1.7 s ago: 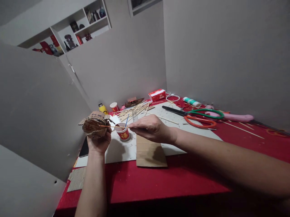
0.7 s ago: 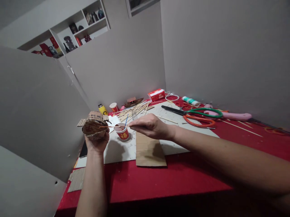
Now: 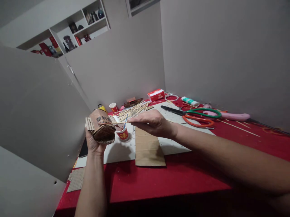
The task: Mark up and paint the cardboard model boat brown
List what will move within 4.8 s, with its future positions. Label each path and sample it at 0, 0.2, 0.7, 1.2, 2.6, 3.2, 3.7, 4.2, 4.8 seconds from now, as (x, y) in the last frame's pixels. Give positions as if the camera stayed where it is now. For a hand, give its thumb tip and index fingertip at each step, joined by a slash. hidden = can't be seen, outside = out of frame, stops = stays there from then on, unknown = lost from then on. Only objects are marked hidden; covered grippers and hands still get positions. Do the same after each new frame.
cardboard model boat: (101, 126) (103, 128) (107, 129) (110, 131) (109, 129) (107, 128) (106, 127) stops
paint-tipped wooden stick: (121, 123) (121, 123) (125, 115) (125, 115) (121, 119) (122, 117) (120, 126) (120, 122) (120, 124)
left hand: (88, 122)/(98, 117) (91, 121)/(97, 116) (96, 121)/(101, 120) (99, 123)/(104, 121) (98, 122)/(105, 120) (95, 122)/(102, 118) (94, 122)/(100, 117) (92, 122)/(98, 117) (92, 122)/(97, 119)
right hand: (134, 124)/(128, 123) (135, 121)/(129, 120) (136, 116)/(133, 117) (136, 117)/(133, 117) (134, 122)/(126, 122) (135, 122)/(127, 122) (135, 128)/(126, 127) (135, 125)/(125, 125) (134, 127)/(125, 129)

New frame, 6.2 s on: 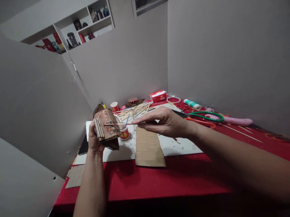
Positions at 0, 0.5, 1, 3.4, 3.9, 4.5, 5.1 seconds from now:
cardboard model boat: (106, 126) (108, 127) (111, 128) hidden (101, 128) (101, 126) (91, 125)
paint-tipped wooden stick: (124, 124) (126, 128) (125, 121) (115, 132) (119, 123) (118, 132) (120, 122)
left hand: (95, 119)/(101, 117) (98, 119)/(103, 119) (100, 120)/(108, 119) unknown
right hand: (141, 127)/(131, 127) (143, 126)/(134, 127) (141, 122)/(132, 122) (133, 138)/(122, 133) (132, 136)/(125, 132) (128, 144)/(126, 150) (131, 128)/(128, 133)

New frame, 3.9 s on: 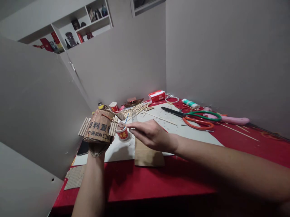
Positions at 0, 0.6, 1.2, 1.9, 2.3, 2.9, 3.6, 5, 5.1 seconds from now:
cardboard model boat: (100, 128) (99, 127) (90, 126) (89, 126) (90, 126) (90, 126) (91, 125) (98, 124) (99, 125)
paint-tipped wooden stick: (118, 123) (117, 132) (119, 123) (122, 123) (119, 126) (125, 123) (128, 126) (112, 120) (113, 120)
left hand: (95, 125)/(104, 119) (90, 124)/(97, 122) (79, 133)/(89, 123) (76, 131)/(87, 121) (75, 130)/(86, 120) (77, 130)/(86, 121) (78, 128)/(89, 119) (87, 124)/(98, 121) (87, 124)/(97, 120)
right hand: (131, 137)/(123, 133) (127, 144)/(125, 150) (130, 128)/(127, 133) (128, 120)/(128, 124) (123, 126)/(125, 128) (129, 120)/(132, 124) (136, 127)/(137, 132) (119, 125)/(119, 130) (119, 126)/(119, 131)

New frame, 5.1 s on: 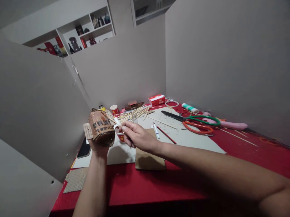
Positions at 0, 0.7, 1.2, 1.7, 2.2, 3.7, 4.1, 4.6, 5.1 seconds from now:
paint-tipped wooden stick: (115, 122) (118, 124) (118, 124) (115, 131) (118, 124) (115, 130) (114, 130) (114, 128) (112, 130)
left hand: (90, 126)/(99, 122) (89, 124)/(100, 118) (89, 125)/(99, 119) (87, 125)/(97, 120) (88, 125)/(97, 119) (83, 128)/(94, 121) (87, 126)/(96, 121) (87, 125)/(96, 121) (89, 123)/(98, 118)
right hand: (121, 128)/(121, 133) (122, 131)/(122, 137) (123, 132)/(124, 139) (122, 136)/(124, 143) (124, 133)/(126, 139) (122, 138)/(118, 140) (124, 140)/(118, 138) (125, 137)/(118, 134) (124, 137)/(120, 136)

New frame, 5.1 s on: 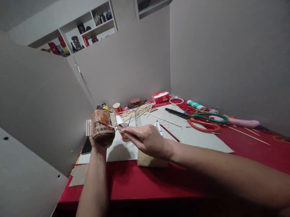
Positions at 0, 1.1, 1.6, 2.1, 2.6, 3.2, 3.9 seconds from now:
cardboard model boat: (102, 125) (101, 126) (101, 125) (100, 124) (101, 124) (99, 124) (93, 124)
paint-tipped wooden stick: (114, 128) (114, 130) (118, 130) (119, 134) (119, 137) (121, 134) (129, 121)
left hand: (92, 121)/(100, 116) (91, 123)/(98, 117) (90, 123)/(99, 119) (89, 124)/(97, 119) (89, 125)/(96, 118) (86, 125)/(94, 118) (79, 127)/(90, 118)
right hand: (126, 134)/(122, 133) (126, 136)/(126, 140) (125, 138)/(125, 147) (123, 144)/(123, 151) (122, 146)/(122, 153) (123, 142)/(123, 149) (136, 122)/(131, 124)

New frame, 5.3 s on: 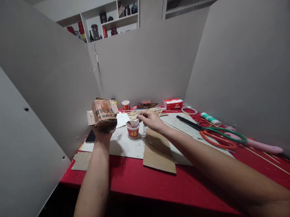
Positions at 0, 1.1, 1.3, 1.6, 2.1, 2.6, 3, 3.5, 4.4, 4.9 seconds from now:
cardboard model boat: (104, 115) (111, 115) (115, 116) (116, 117) (114, 117) (115, 117) (114, 117) stops
paint-tipped wooden stick: (138, 119) (149, 103) (149, 104) (146, 106) (146, 107) (147, 105) (145, 105) (146, 105) (147, 105) (145, 109)
left hand: (93, 116)/(102, 110) (100, 113)/(110, 108) (103, 112)/(116, 108) (106, 113)/(117, 108) (104, 113)/(116, 108) (107, 114)/(115, 109) stops
right hand: (138, 116)/(138, 120) (161, 97)/(160, 101) (158, 96)/(157, 101) (155, 98)/(154, 102) (154, 96)/(154, 103) (156, 95)/(154, 102) (155, 97)/(153, 102) (156, 95)/(153, 102) (156, 96)/(155, 103) (153, 100)/(153, 105)

